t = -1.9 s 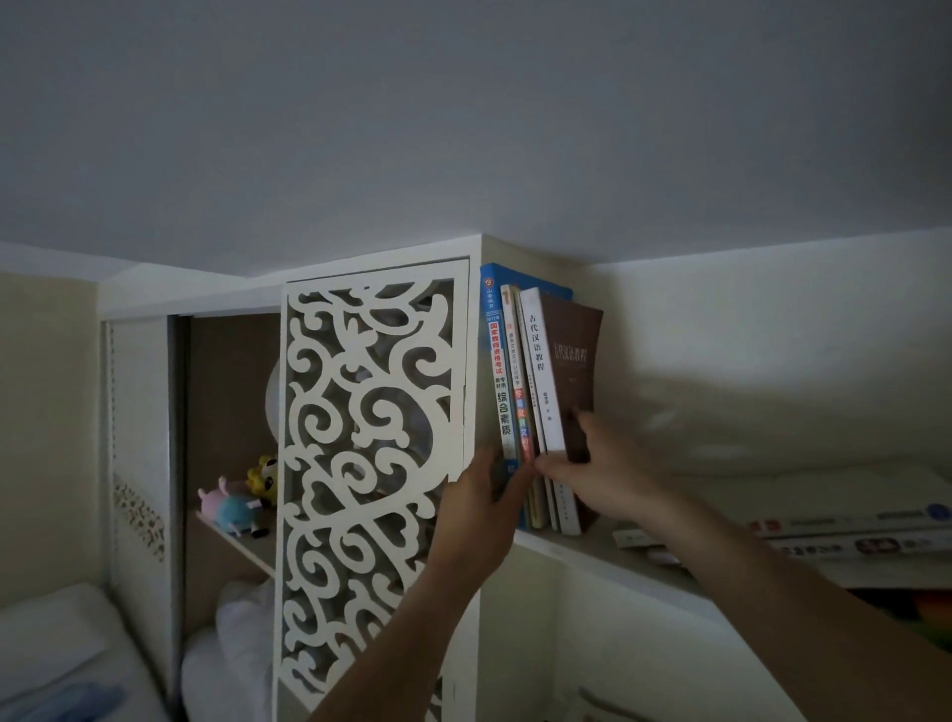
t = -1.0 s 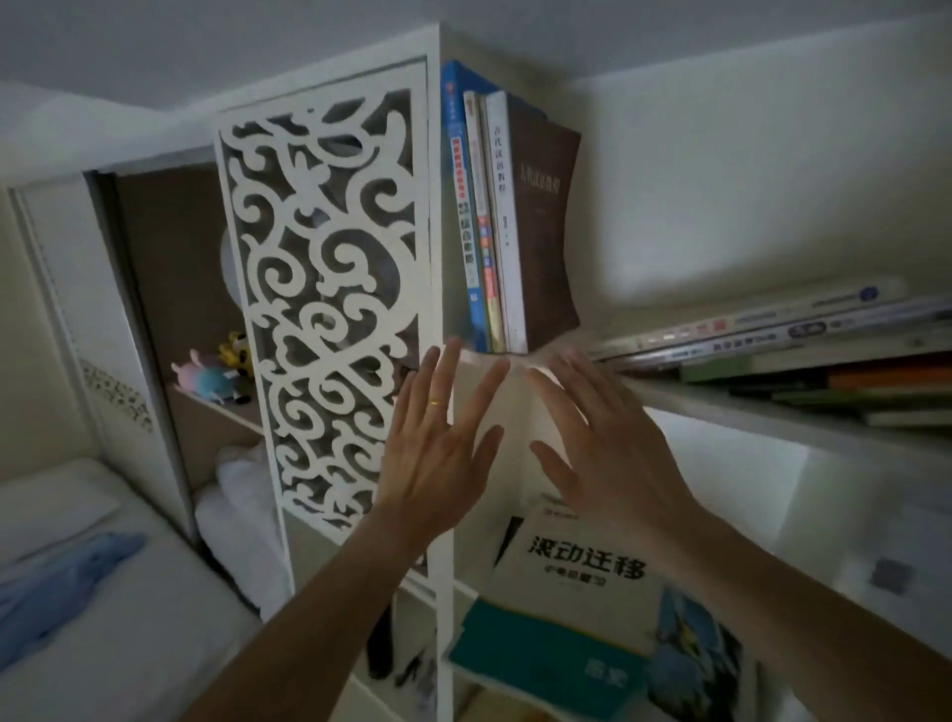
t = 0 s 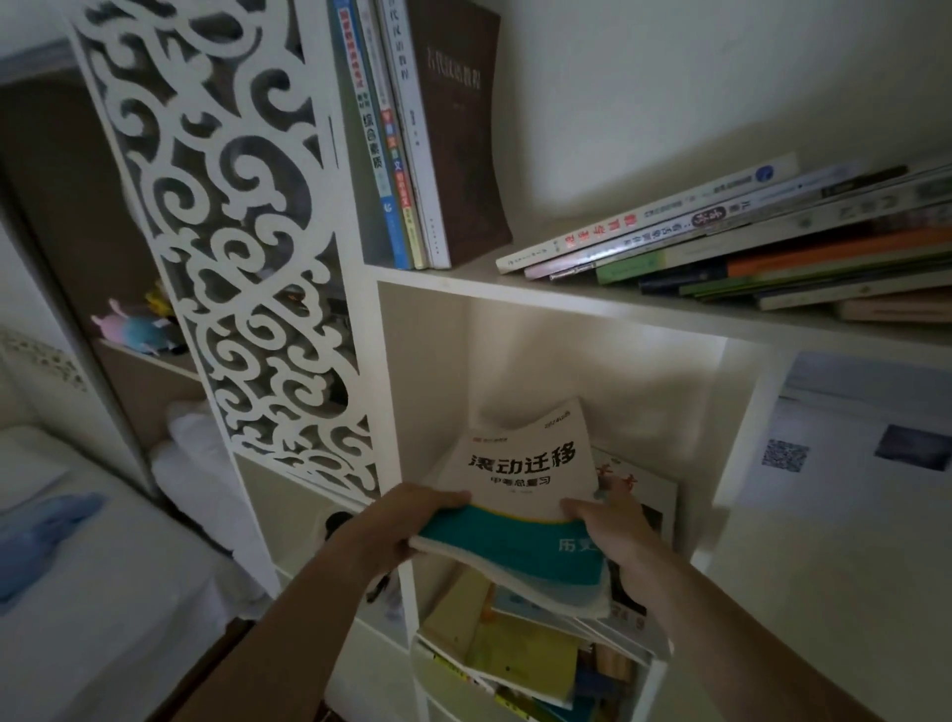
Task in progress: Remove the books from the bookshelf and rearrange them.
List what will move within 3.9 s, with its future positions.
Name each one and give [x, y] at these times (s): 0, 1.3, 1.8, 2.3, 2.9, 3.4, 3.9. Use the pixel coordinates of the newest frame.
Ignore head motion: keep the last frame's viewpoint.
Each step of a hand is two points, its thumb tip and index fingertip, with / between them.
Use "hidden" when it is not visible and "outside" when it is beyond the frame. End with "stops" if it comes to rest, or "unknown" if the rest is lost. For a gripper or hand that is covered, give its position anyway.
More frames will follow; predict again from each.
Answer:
white and teal history workbook: [516, 509] [169, 142] [298, 62] [392, 99] [350, 92] stops
bunch of blue, cream and brown textbooks: [424, 134] [423, 93] [512, 95] [482, 97] [424, 113] [416, 117] [427, 112]
left hand: [472, 504]/[462, 512] [124, 240]/[97, 202] [259, 150]/[222, 90] [381, 145]/[356, 111] [356, 109]/[359, 161] [424, 180]/[417, 118] [398, 181]/[359, 136]
right hand: [562, 504]/[583, 483] [368, 194]/[453, 88] [456, 174]/[515, 144] [434, 183]/[494, 137] [372, 190]/[441, 74] [391, 233]/[453, 113] [413, 254]/[456, 118]

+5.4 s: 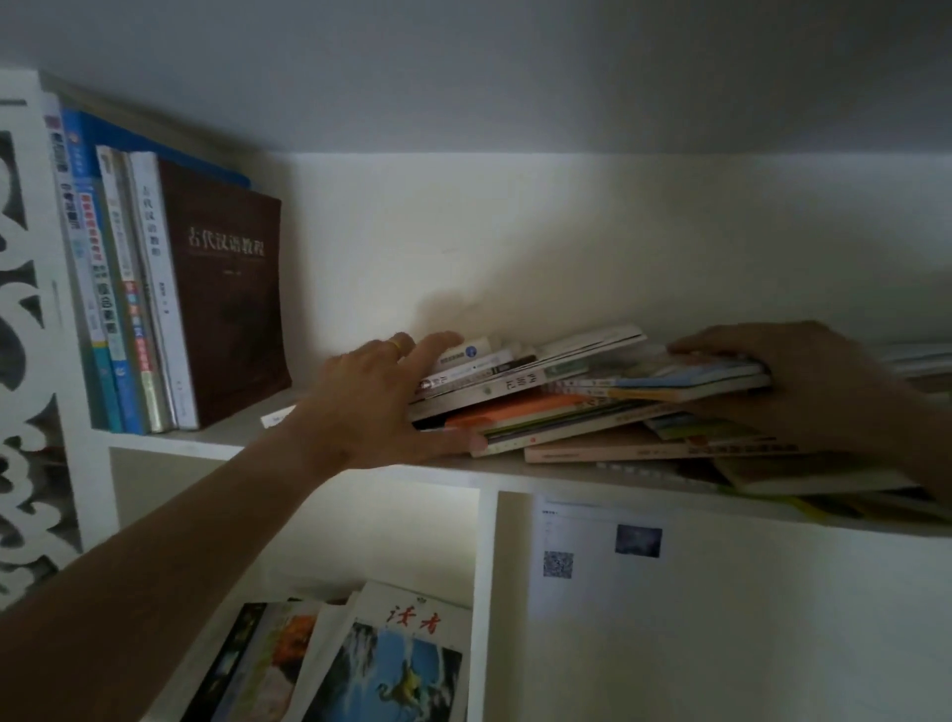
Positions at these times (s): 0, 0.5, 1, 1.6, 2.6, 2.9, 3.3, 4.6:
bunch of white-spined paperbacks: [461, 375] [462, 352] [315, 199] [197, 266] [176, 264] stops
small blue and yellow children's books: [677, 378] [618, 308] [445, 228] [357, 320] [236, 328] [236, 292] [295, 349] [287, 331]
left hand: [482, 433]/[455, 327] [471, 385]/[453, 293] [320, 258]/[259, 237] [250, 299]/[204, 236] [227, 343]/[226, 288] [241, 305]/[203, 269] [242, 272]/[229, 311] [269, 372]/[250, 290]
right hand: [673, 406]/[652, 351] [629, 296]/[654, 295] [460, 224]/[478, 220] [361, 293]/[373, 283] [197, 366]/[223, 294] [212, 371]/[229, 302] [384, 391]/[324, 345] [298, 404]/[309, 327]

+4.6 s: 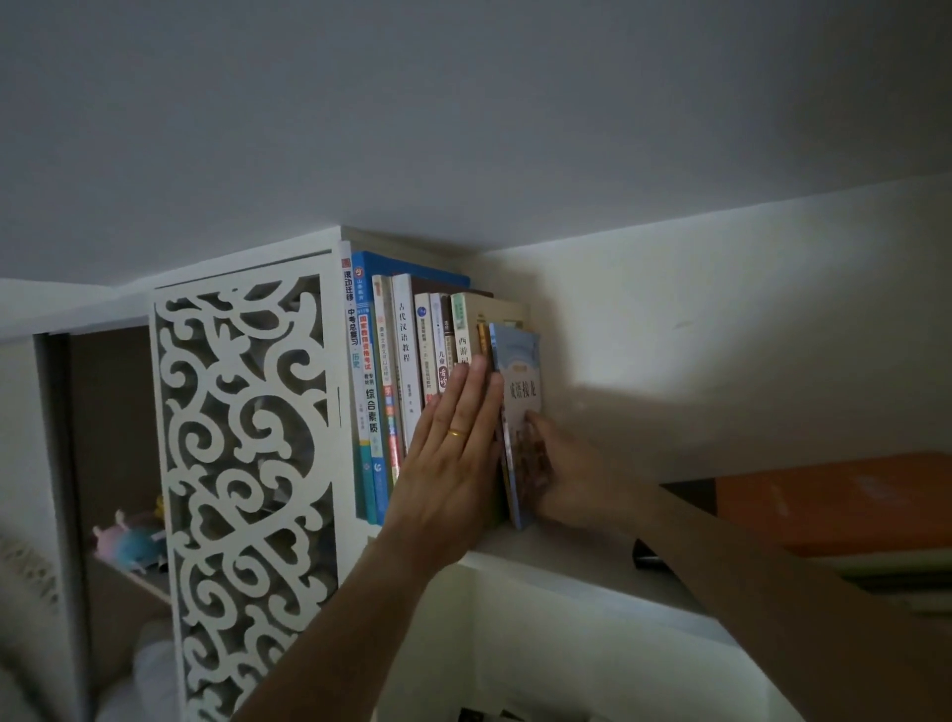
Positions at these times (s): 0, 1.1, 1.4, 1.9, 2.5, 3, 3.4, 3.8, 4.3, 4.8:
small blue and yellow children's books: [516, 421] [523, 413] [523, 413] [523, 413] [523, 413] [498, 420] [517, 399] [325, 398] [540, 431] [696, 543]
bunch of orange, green and cream books: [818, 521] [919, 491] [699, 341] [508, 377] [522, 399] [548, 409] [561, 409] [499, 413] [500, 408] [500, 403]
left hand: [503, 467]/[489, 385] [807, 534]/[783, 439] [650, 430]/[615, 399] [572, 456]/[484, 364] [507, 432]/[503, 358] [502, 356]/[486, 321] [530, 355]/[510, 317] [297, 374]/[239, 282] [458, 361]/[417, 302] [645, 509]/[617, 475]
right hand: [528, 501]/[532, 414] outside [681, 373]/[766, 222] [510, 452]/[525, 352] [486, 454]/[515, 377] [511, 461]/[547, 372] [511, 457]/[551, 371] [452, 460]/[514, 368] [582, 376]/[564, 414] [728, 515]/[739, 512]

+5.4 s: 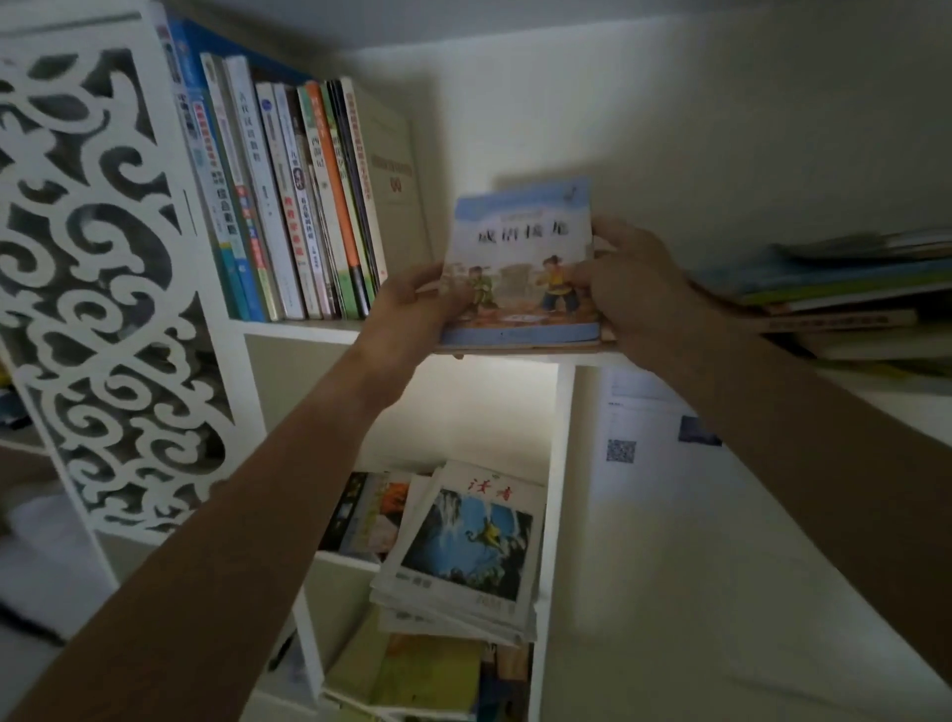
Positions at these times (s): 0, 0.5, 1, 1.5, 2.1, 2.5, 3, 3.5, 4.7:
small blue and yellow children's books: [521, 268] outside outside outside outside hidden hidden hidden hidden
bunch of magazines with tan cover: [870, 250] [870, 250] [870, 250] [870, 250] [870, 250] [870, 250] outside [926, 116] [478, 187]
left hand: [467, 288]/[471, 276] outside/[604, 671] outside outside [729, 539]/[707, 509] [801, 321]/[751, 291] outside [893, 154]/[879, 96] [479, 195]/[455, 164]
right hand: [558, 278]/[550, 239] outside/[756, 718] outside outside [772, 543]/[773, 521] [934, 350]/outside outside outside [489, 163]/[500, 181]

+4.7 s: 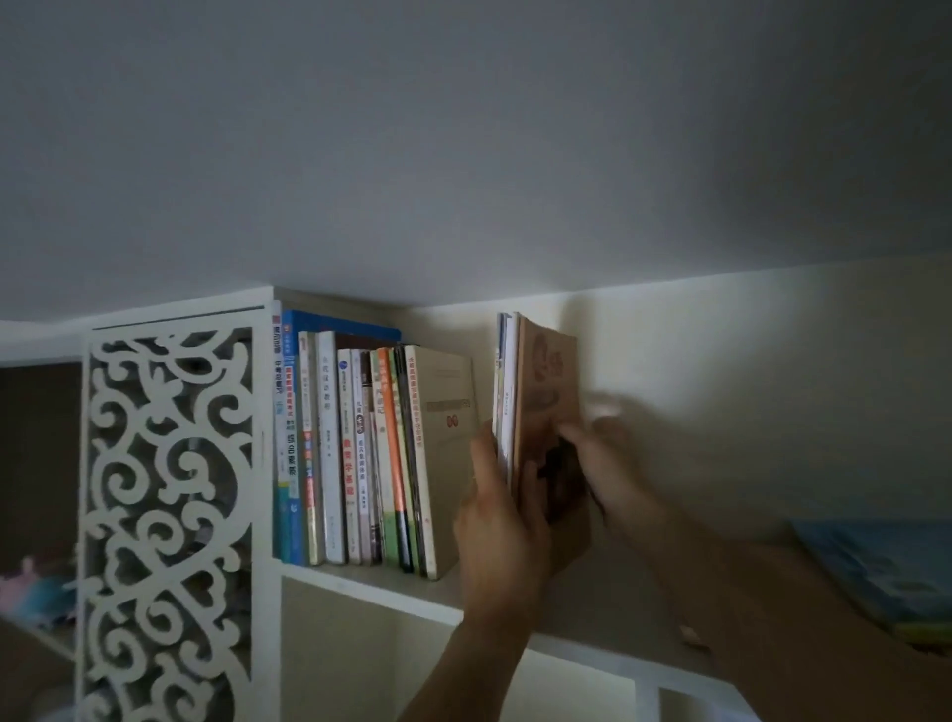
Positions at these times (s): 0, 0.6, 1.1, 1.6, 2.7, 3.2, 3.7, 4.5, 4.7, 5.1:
bunch of white-spined paperbacks: [361, 454] [361, 454] [361, 454] [361, 454] [361, 454] [361, 454] [361, 430] [417, 449] [483, 447] [511, 455]
bunch of orange, green and cream books: [416, 459] [416, 459] [416, 459] [416, 459] [416, 459] [416, 459] [427, 421] [479, 435] [557, 436] [584, 445]
bunch of magazines with tan cover: [533, 439] [436, 421] [426, 440] [437, 429] hidden hidden [225, 493] [163, 508] [259, 418] [393, 433]
left hand: [531, 460]/[506, 429] [483, 473]/[402, 413] [483, 537]/[411, 463] [460, 537]/[424, 482] unknown
right hand: [544, 415]/[558, 424] [425, 414]/[431, 406] [413, 467]/[430, 427] [421, 481]/[437, 442] [347, 401]/[429, 342] [321, 436]/[402, 330] [312, 463]/[400, 363] [382, 481]/[455, 372] [451, 490]/[537, 369] [485, 475]/[596, 366]

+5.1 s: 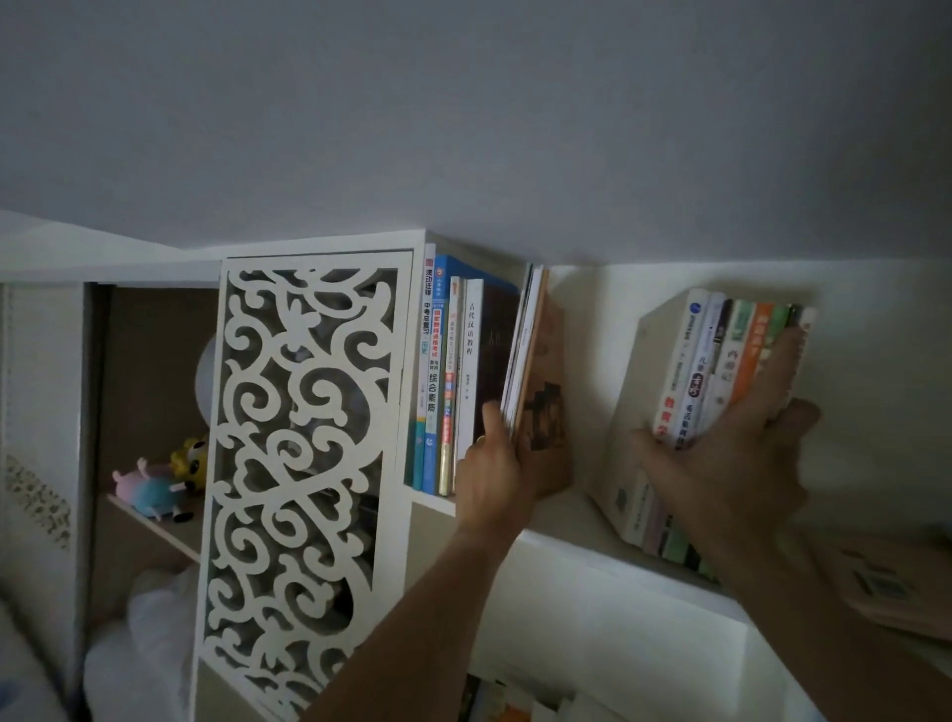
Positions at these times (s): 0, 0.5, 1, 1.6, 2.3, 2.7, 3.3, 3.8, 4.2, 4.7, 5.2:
bunch of white-spined paperbacks: [684, 417] [541, 389] [521, 398] [529, 398] stops
bunch of orange, green and cream books: [751, 417] [585, 387] [565, 412] [590, 403] stops
bunch of magazines with tan cover: [535, 384] [496, 384] stops
bunch of magazines with blue and green spines: hidden hidden hidden outside outside outside [702, 399] [626, 384] [589, 377] [594, 383] [594, 383]
thin lime green book: hidden hidden hidden hidden outside outside [865, 351] [663, 433] [630, 430] [638, 429] [635, 415]
left hand: [527, 436]/[498, 405] [497, 451]/[475, 403] [530, 476]/[495, 413] [619, 519]/[589, 449] outside outside [663, 391]/[624, 371] [656, 428]/[618, 353] [618, 418]/[585, 358] [624, 449]/[577, 388] [630, 447]/[581, 428]
right hand: [638, 434]/[792, 338] [504, 421]/[600, 332] [523, 459]/[586, 404] [594, 552]/[633, 474] outside unknown

